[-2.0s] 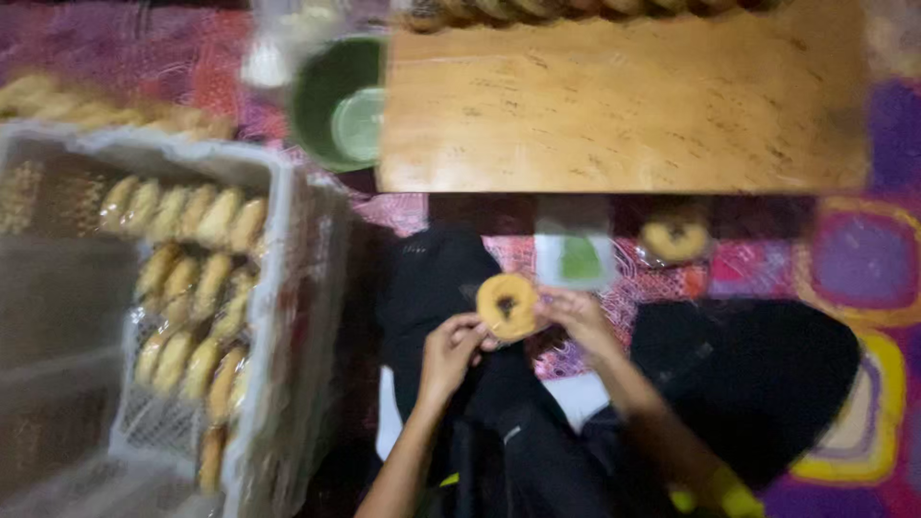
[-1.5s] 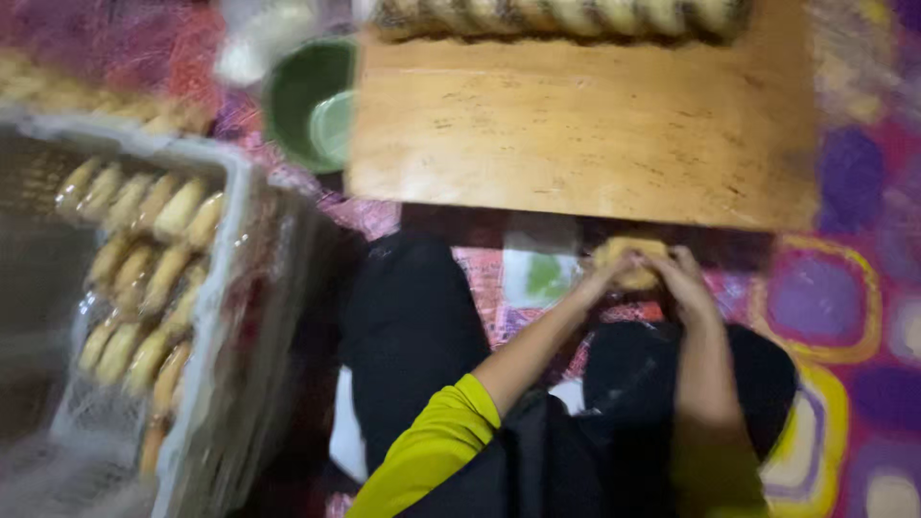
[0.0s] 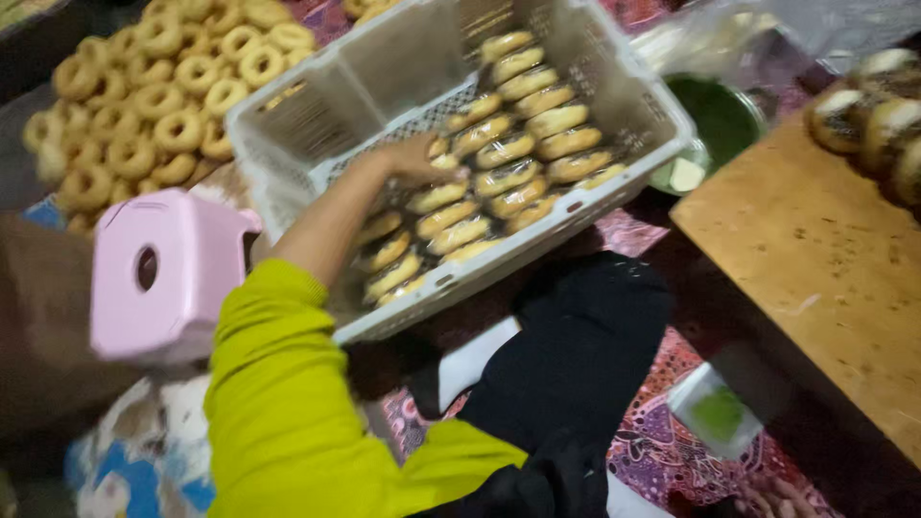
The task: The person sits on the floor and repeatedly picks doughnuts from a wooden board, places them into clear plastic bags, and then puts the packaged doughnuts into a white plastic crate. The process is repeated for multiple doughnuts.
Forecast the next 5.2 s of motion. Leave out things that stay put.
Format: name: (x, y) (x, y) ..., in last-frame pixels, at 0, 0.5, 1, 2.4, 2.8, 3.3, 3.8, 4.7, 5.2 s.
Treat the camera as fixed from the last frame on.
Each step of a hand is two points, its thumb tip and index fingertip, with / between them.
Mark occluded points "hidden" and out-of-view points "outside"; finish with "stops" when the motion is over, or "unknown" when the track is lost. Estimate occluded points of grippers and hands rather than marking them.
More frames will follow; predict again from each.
cream and chocolate sprinkle doughnut: outside outside outside outside outside outside outside outside (797, 477)
clear plastic bag with green print: hidden hidden (762, 393) (777, 333) (738, 309) (846, 333) (899, 403) outside (773, 482)
left hand: (456, 182)/(440, 130) (542, 189)/(520, 105) (767, 361)/(746, 327) (762, 282)/(771, 301) (723, 268)/(737, 278) (807, 292)/(841, 305) (861, 394)/(842, 357) (769, 499)/(767, 503) (778, 399)/(779, 418)
right hand: (742, 444)/(744, 439) (801, 457)/(789, 443) (798, 416)/(834, 422) (893, 411)/(891, 389) outside outside (852, 456)/outside outside (788, 469)/(768, 446)

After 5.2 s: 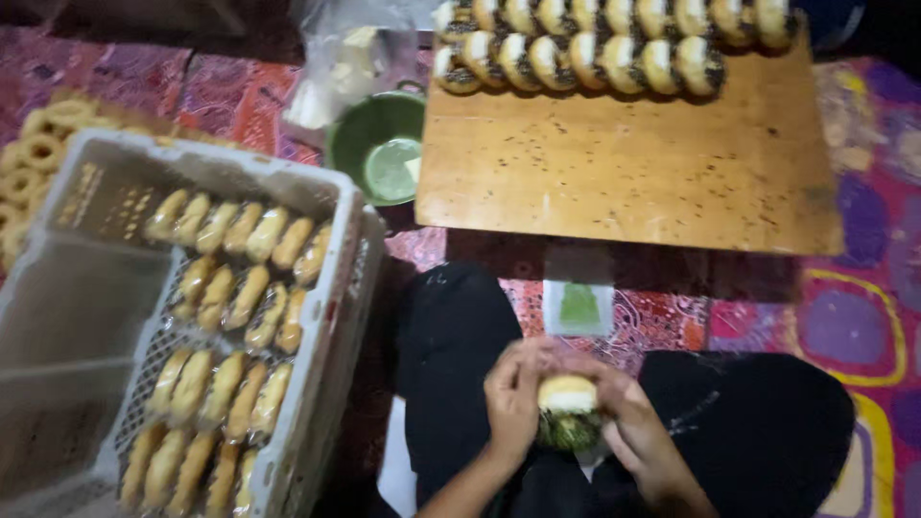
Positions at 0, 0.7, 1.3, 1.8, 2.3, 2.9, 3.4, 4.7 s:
cream and chocolate sprinkle doughnut: (568, 410) (605, 306) (629, 300) (649, 295) stops
cream and chocolate sprinkle doughnut: (699, 66) (699, 66) (699, 66) (699, 66) (709, 157) (606, 286) (606, 351) (480, 358)
clear plastic bag with green print: (568, 420) (591, 311) (623, 304) (649, 297) stops
clear plastic bag with green print: hidden hidden (577, 329) (481, 286) (486, 282) (581, 280) (602, 343) (477, 360)
left hand: (532, 348)/(548, 356) (558, 331)/(553, 305) (557, 318)/(541, 297) (471, 260)/(489, 254) (463, 254)/(493, 255) (563, 272)/(564, 266) (572, 316)/(557, 295) (454, 381)/(452, 373)
right hand: (593, 374)/(574, 367) (617, 306)/(618, 303) (556, 285)/(559, 282) (667, 128)/(719, 102) (698, 206)/(771, 136) (603, 326)/(708, 245) (634, 331)/(628, 314) (509, 360)/(511, 362)

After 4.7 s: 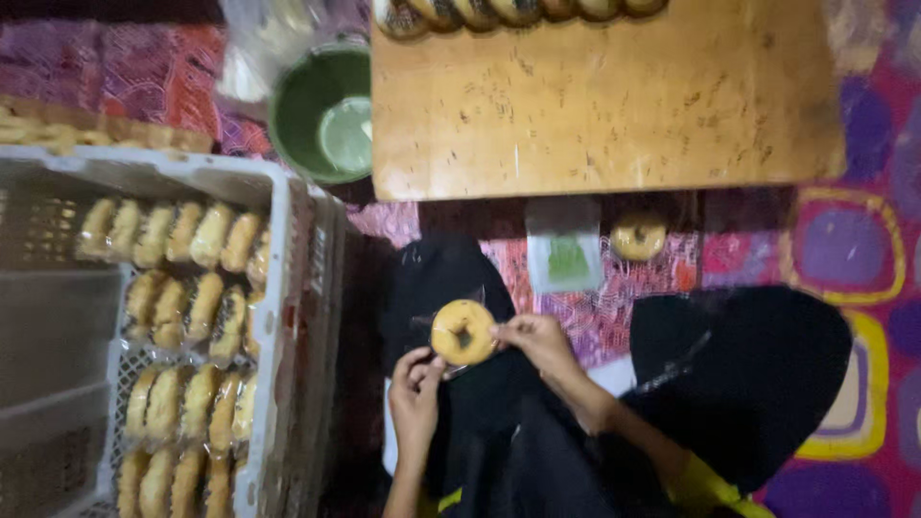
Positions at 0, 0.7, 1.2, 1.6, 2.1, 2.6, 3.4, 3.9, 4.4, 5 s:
cream and chocolate sprinkle doughnut: (463, 332) (632, 247) stops
cream and chocolate sprinkle doughnut: (643, 4) (643, 4) (643, 4) (658, 23) (617, 149) (547, 241) (617, 467) (595, 432) (478, 427) (429, 314)
clear plastic bag with green print: (460, 335) (632, 248) stops
clear plastic bag with green print: hidden (558, 283) (479, 255) (464, 249) (492, 214) (542, 241) (631, 471) (593, 441) (471, 434) (428, 320)
left hand: (438, 359)/(436, 351) (541, 289)/(522, 246) (448, 246)/(472, 245) (428, 238)/(452, 232) (453, 208)/(482, 189) (529, 239)/(529, 225) (595, 412)/(614, 402) (594, 388)/(609, 397) (579, 437)/(601, 427) (416, 366)/(412, 365)
right hand: (493, 332)/(495, 333) (529, 254)/(531, 246) (560, 250)/(546, 223) (641, 58)/outside (600, 184)/(710, 97) (570, 286)/(666, 207) (667, 349)/(691, 346) (627, 403)/(607, 363) (645, 420)/(629, 383) (495, 325)/(495, 325)

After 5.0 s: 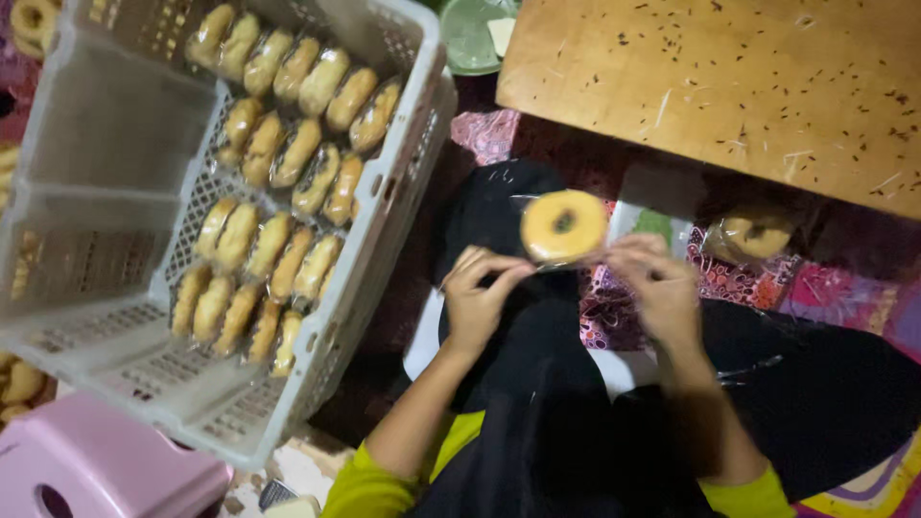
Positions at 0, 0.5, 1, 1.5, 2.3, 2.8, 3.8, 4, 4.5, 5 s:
cream and chocolate sprinkle doughnut: (563, 226) (748, 249) (787, 233) stops
cream and chocolate sprinkle doughnut: outside outside outside outside (812, 127) (761, 221) (718, 356) (667, 395) (636, 354) (641, 274)
clear plastic bag with green print: (563, 232) (747, 252) (788, 233) stops
clear plastic bag with green print: hidden hidden (643, 262) (557, 180) (639, 150) (641, 184) (718, 352) (677, 393) (631, 362) (639, 277)
left hand: (523, 274)/(519, 272) (626, 285)/(623, 246) (625, 258)/(621, 220) (547, 130)/(578, 128) (618, 118)/(660, 106) (677, 184)/(682, 167) (731, 324)/(740, 334) (679, 379)/(683, 374) (622, 302)/(632, 310) (606, 283)/(606, 270)
right hand: (614, 265)/(612, 265) (760, 265)/(777, 255) (631, 221)/(635, 208) (844, 37)/(886, 10) (778, 160)/outside (737, 266)/outside (770, 357)/(773, 319) (796, 371)/(819, 342) (684, 321)/(660, 312) (667, 285)/(676, 266)

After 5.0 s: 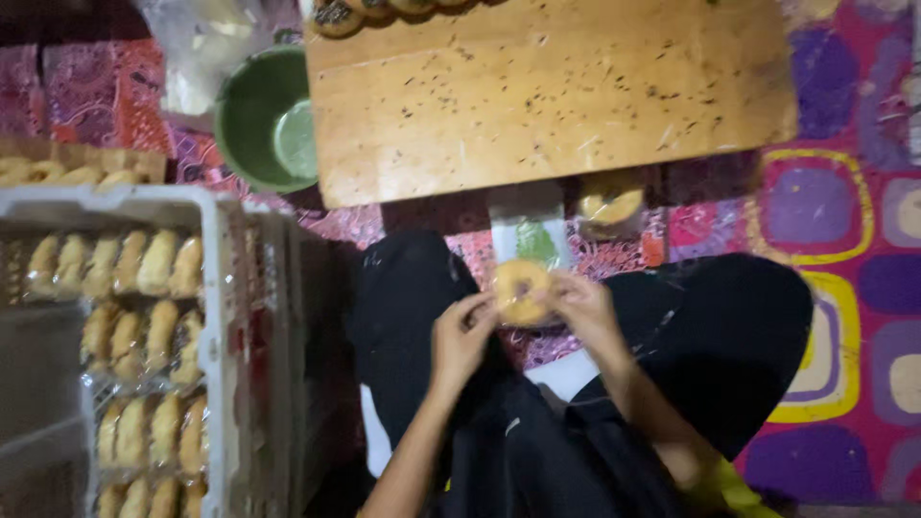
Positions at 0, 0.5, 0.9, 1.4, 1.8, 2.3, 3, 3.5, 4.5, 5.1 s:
cream and chocolate sprinkle doughnut: (610, 217) (610, 217) (596, 235) (582, 254) (484, 327) outside (86, 402) stops
cream and chocolate sprinkle doughnut: (612, 209) (612, 209) (612, 209) (591, 228) (462, 313) outside (55, 409) stops
cream and chocolate sprinkle doughnut: (612, 199) (452, 309) (27, 380) (89, 331) (67, 336) stops
cream and chocolate sprinkle doughnut: (522, 292) (482, 308) (14, 363) (66, 335) (44, 337) stops
cream and chocolate sprinkle doughnut: outside outside outside outside outside outside outside outside (660, 73) (516, 264)
clear plastic bag with green print: (610, 220) (610, 220) (596, 237) (583, 253) (487, 327) outside (86, 402) stops
clear plastic bag with green print: (612, 210) (612, 210) (612, 210) (592, 227) (464, 311) outside (55, 409) stops
clear plastic bag with green print: (612, 199) (456, 307) (28, 379) (90, 331) (67, 336) stops
clear plastic bag with green print: (522, 295) (489, 308) (19, 360) (68, 334) (44, 337) stops
clear plastic bag with green print: hidden hidden hidden hidden hidden hidden (501, 252) (538, 270) (392, 264) (485, 238)
left hand: (491, 318)/(487, 305) (460, 324)/(406, 272) (52, 386)/outside (101, 322)/(54, 301) (359, 480)/(283, 368) (55, 441)/outside (490, 280)/(478, 245) (516, 253)/(478, 214) (360, 258)/(388, 246) (438, 227)/(468, 203)
right hand: (542, 294)/(544, 273) (543, 299)/(538, 263) (553, 277)/(550, 258) (608, 287)/(604, 267) (500, 357)/(476, 294) (569, 317)/(532, 278) (565, 257)/(559, 237) (523, 261)/(532, 262) (679, 117)/(752, 32) (537, 300)/(650, 198)

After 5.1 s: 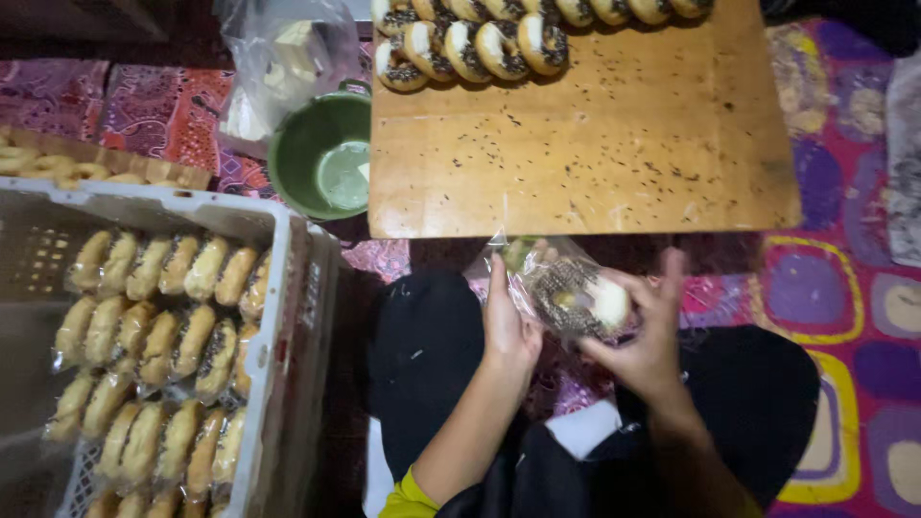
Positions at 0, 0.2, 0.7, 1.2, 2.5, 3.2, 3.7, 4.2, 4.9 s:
cream and chocolate sprinkle doughnut: (583, 299) (562, 322) (567, 372) (552, 491) (625, 278) stops
cream and chocolate sprinkle doughnut: (691, 6) (691, 6) (691, 6) (691, 6) (691, 6) (691, 6) (683, 131) (619, 168) (528, 274)
clear plastic bag with green print: (541, 273) (535, 301) (566, 360) (558, 490) (625, 279) stops
clear plastic bag with green print: hidden hidden hidden hidden (545, 312) (424, 285) (420, 265) (486, 218) (517, 275)
left hand: (491, 258)/(518, 239) (528, 283)/(519, 264) (539, 331)/(547, 316) (557, 451)/(571, 440) (542, 323)/(522, 282) (387, 272)/(411, 259) (383, 249)/(412, 235) (444, 220)/(479, 199) (518, 278)/(532, 264)
right hand: (588, 336)/(707, 252) (558, 345)/(660, 261) (584, 328)/(580, 309) (593, 402)/(582, 370) (554, 290)/(562, 291) (628, 85)/(635, 70) (686, 124)/(757, 71) (589, 195)/(704, 129) (555, 327)/(661, 268)

